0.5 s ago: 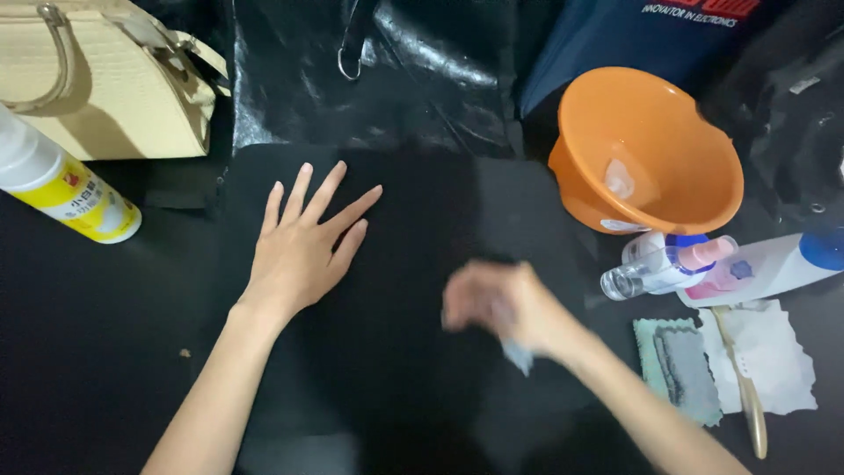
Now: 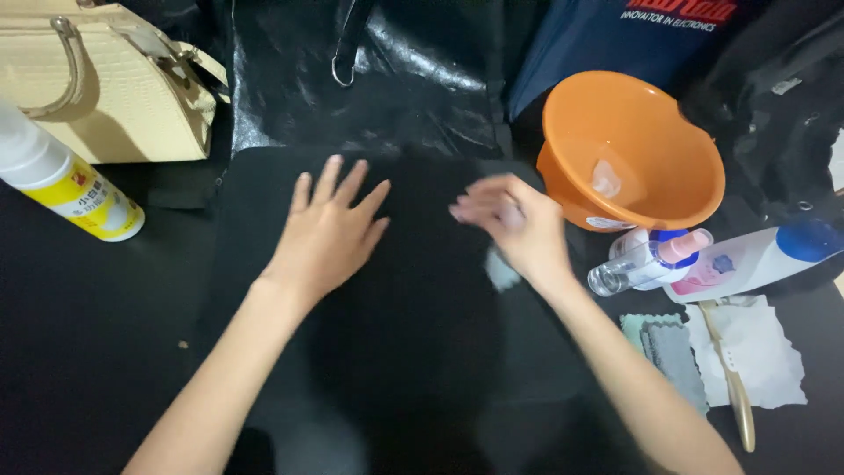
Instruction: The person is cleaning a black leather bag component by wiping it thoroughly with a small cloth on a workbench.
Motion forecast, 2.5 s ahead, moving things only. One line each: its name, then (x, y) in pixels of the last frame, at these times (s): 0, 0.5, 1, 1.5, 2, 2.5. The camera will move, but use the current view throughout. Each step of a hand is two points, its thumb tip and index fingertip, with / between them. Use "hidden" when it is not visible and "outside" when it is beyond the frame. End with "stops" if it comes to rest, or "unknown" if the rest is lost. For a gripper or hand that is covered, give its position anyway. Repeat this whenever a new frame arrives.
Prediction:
small grey cloth: (504, 253) (447, 196) (445, 181) (476, 302) (466, 223) (460, 194)
left hand: (383, 220)/(388, 188) (406, 202)/(404, 169) stops
right hand: (471, 212)/(467, 199) (429, 166)/(425, 162) (437, 164)/(437, 148) (449, 270)/(445, 267) (451, 197)/(446, 197) (452, 172)/(449, 161)

